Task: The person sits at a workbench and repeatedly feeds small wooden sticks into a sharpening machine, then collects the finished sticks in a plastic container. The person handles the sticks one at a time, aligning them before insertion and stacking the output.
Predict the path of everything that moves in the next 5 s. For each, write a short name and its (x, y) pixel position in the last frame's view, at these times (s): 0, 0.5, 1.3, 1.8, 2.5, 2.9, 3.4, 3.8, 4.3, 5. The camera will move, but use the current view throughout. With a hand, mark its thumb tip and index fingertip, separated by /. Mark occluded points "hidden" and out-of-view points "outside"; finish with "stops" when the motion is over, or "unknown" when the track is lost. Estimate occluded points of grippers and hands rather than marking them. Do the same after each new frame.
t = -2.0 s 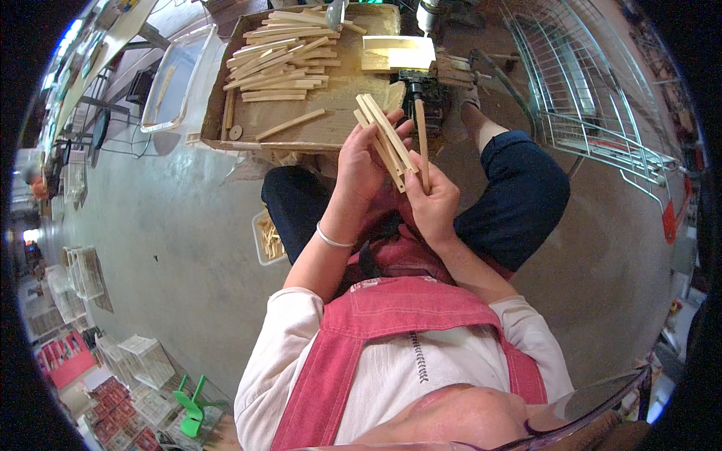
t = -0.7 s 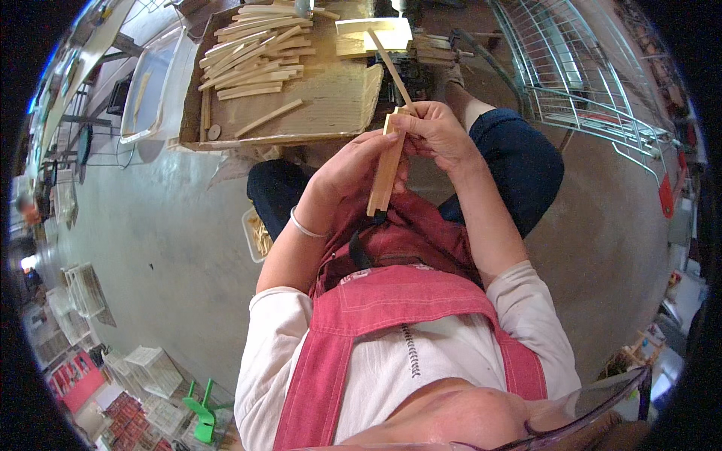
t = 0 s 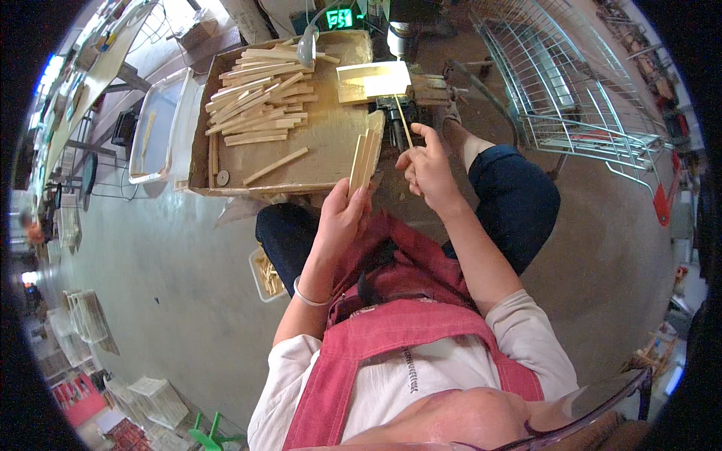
bundle of wooden sticks: (362, 171) (350, 170) (336, 164) (330, 161) (328, 150) (361, 91) (366, 76) (368, 73) (355, 76) (358, 77)
single long wooden stick: (406, 133) (401, 125) (410, 124) (382, 127) (405, 125) (405, 116) (400, 111) (400, 113) (402, 123) (407, 124)
left hand: (367, 188)/(371, 190) (355, 188)/(359, 190) (341, 185)/(347, 186) (333, 180)/(340, 179) (332, 170)/(334, 175) (352, 103)/(348, 102) (371, 90)/(357, 71) (378, 80)/(366, 69) (333, 91)/(322, 82) (331, 93)/(325, 83)
right hand: (410, 150)/(409, 131) (398, 136)/(394, 115) (404, 137)/(402, 116) (389, 140)/(383, 121) (401, 137)/(392, 119) (413, 131)/(404, 113) (409, 132)/(403, 117) (407, 130)/(402, 113) stops

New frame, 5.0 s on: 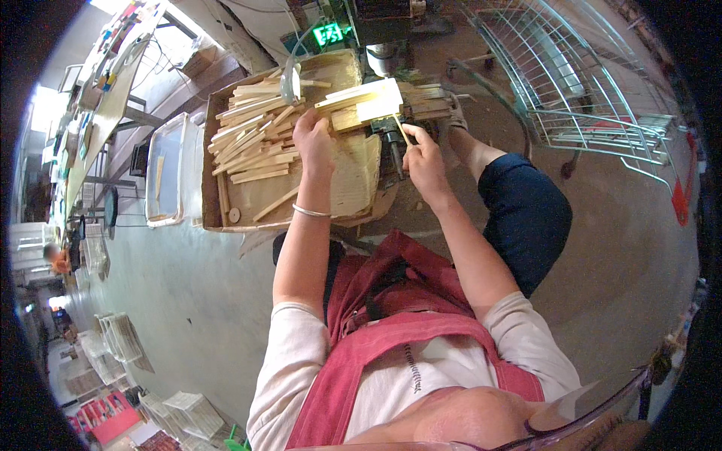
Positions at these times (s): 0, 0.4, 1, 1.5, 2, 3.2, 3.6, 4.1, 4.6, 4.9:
single long wooden stick: (406, 142) (406, 137) (412, 137) (546, 110) hidden hidden (583, 12) (556, 55) (497, 47) (482, 42)
black-handled drill press lever: hidden hidden hidden hidden hidden hidden (531, 13) (501, 61) (468, 54) (457, 45)
left hand: (326, 119)/(320, 109) (361, 103)/(351, 86) (381, 98)/(374, 93) (381, 98)/(376, 99) (385, 98)/(380, 99) (382, 98)/(376, 99) stops
right hand: (409, 144)/(402, 128) (410, 147)/(403, 130) (423, 177)/(420, 154) (511, 127)/(516, 160) outside outside outside/(525, 11) (517, 59)/(504, 59) (479, 63)/(470, 66) (466, 50)/(460, 52)

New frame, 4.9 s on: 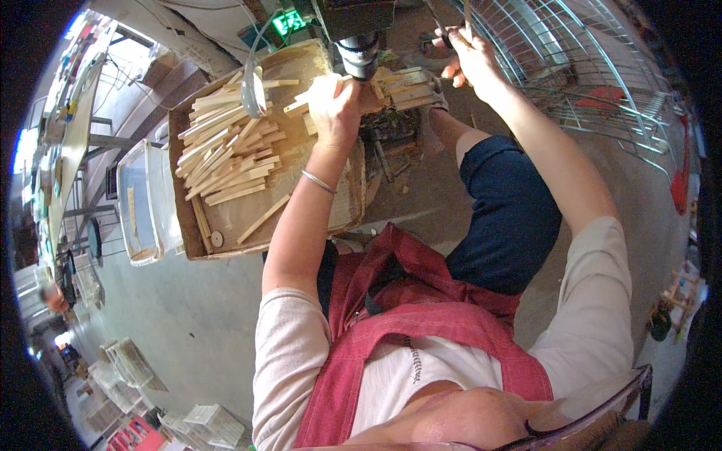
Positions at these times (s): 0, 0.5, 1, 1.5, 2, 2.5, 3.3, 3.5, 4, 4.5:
bundle of wooden sticks: (325, 98) (327, 96) (327, 98) (314, 100) (132, 195) (141, 207) (153, 223) (155, 227) (155, 227) hidden
single long wooden stick: (467, 20) (527, 33) (538, 19) (482, 9) (516, 13) (519, 15) (520, 17) stops
bundle of wooden sticks: (235, 192) (235, 192) (235, 192) (235, 192) (235, 192) (235, 192) (240, 192) (240, 193) (240, 197) (260, 212)
black-handled drill press lever: (439, 25) (480, 43) hidden hidden hidden hidden hidden hidden hidden hidden
left hand: (352, 90)/(351, 92) (352, 90)/(351, 92) (355, 95)/(352, 95) (340, 115)/(324, 104) (142, 204)/(134, 213) (234, 195)/(230, 183) (242, 197)/(233, 183) (241, 193)/(235, 180) (247, 192)/(238, 182) (266, 215)/(251, 203)
right hand: (450, 31)/(442, 32) (500, 48)/(488, 63) (481, 18)/(476, 26) (431, 29)/(423, 29) (458, 33)/(443, 30) (461, 38)/(447, 36) stops

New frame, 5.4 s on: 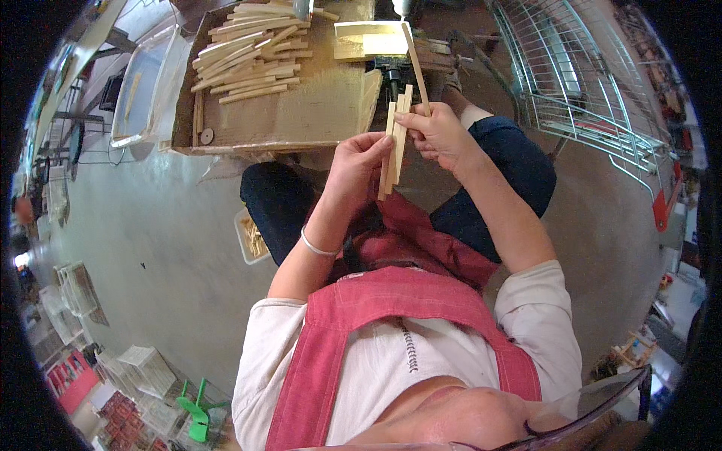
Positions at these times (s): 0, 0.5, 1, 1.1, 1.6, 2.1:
single long wooden stick: (417, 70) (410, 79) (405, 83) (405, 80) (405, 87) (386, 90)
bundle of wooden sticks: (395, 142) (394, 149) (391, 150) (392, 149) (364, 141) (355, 148)
left hand: (390, 136)/(398, 138) (387, 138)/(400, 144) (395, 143)/(403, 146) (394, 144)/(402, 146) (368, 135)/(374, 137) (360, 144)/(368, 143)
right hand: (396, 114)/(407, 126) (395, 123)/(405, 133) (391, 128)/(404, 143) (391, 120)/(402, 140) (414, 117)/(403, 111) (400, 111)/(401, 85)

